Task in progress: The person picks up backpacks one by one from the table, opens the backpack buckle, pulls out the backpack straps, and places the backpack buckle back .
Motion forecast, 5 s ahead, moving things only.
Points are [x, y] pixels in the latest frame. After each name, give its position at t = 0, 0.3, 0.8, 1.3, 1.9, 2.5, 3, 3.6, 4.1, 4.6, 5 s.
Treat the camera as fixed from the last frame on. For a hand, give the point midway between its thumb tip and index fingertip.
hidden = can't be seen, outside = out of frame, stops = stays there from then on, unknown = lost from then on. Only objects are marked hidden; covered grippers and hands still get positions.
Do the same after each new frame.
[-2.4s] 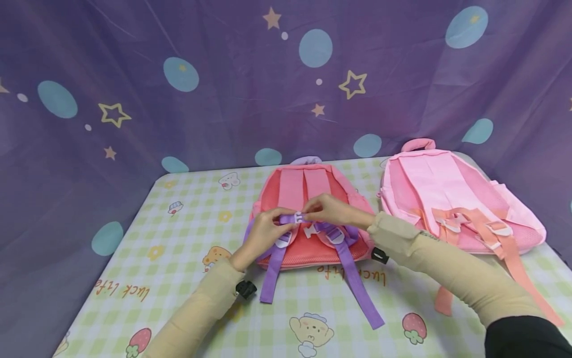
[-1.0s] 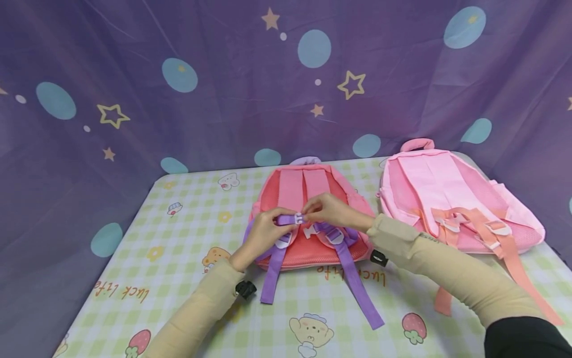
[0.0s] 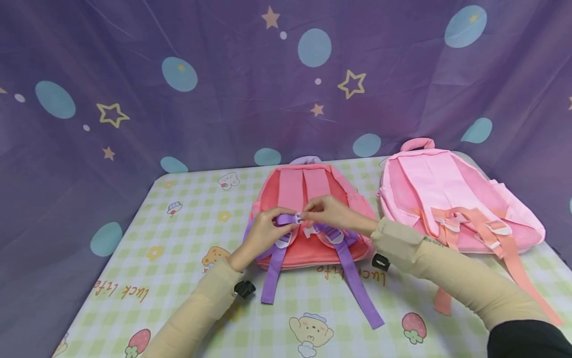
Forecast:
small white plastic buckle: [299, 218] [299, 218] [298, 217] [300, 217] [303, 218] [306, 220] [306, 223] stops
left hand: [290, 219] [290, 220] [287, 220] [285, 222] [286, 227] [286, 240] [287, 246] [290, 235] [290, 222] stops

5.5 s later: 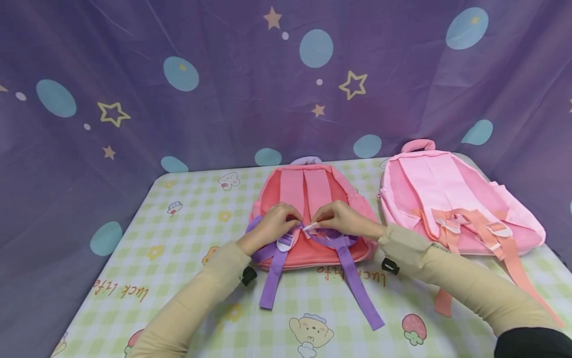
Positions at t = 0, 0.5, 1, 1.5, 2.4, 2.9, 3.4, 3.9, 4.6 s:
small white plastic buckle: [311, 227] [315, 228] [316, 231] [318, 232] [319, 234] [320, 235] [320, 236] [320, 238] [320, 243]
right hand: [307, 225] [309, 227] [313, 229] [316, 230] [315, 232] [316, 233] [315, 234] [315, 236] [316, 240]

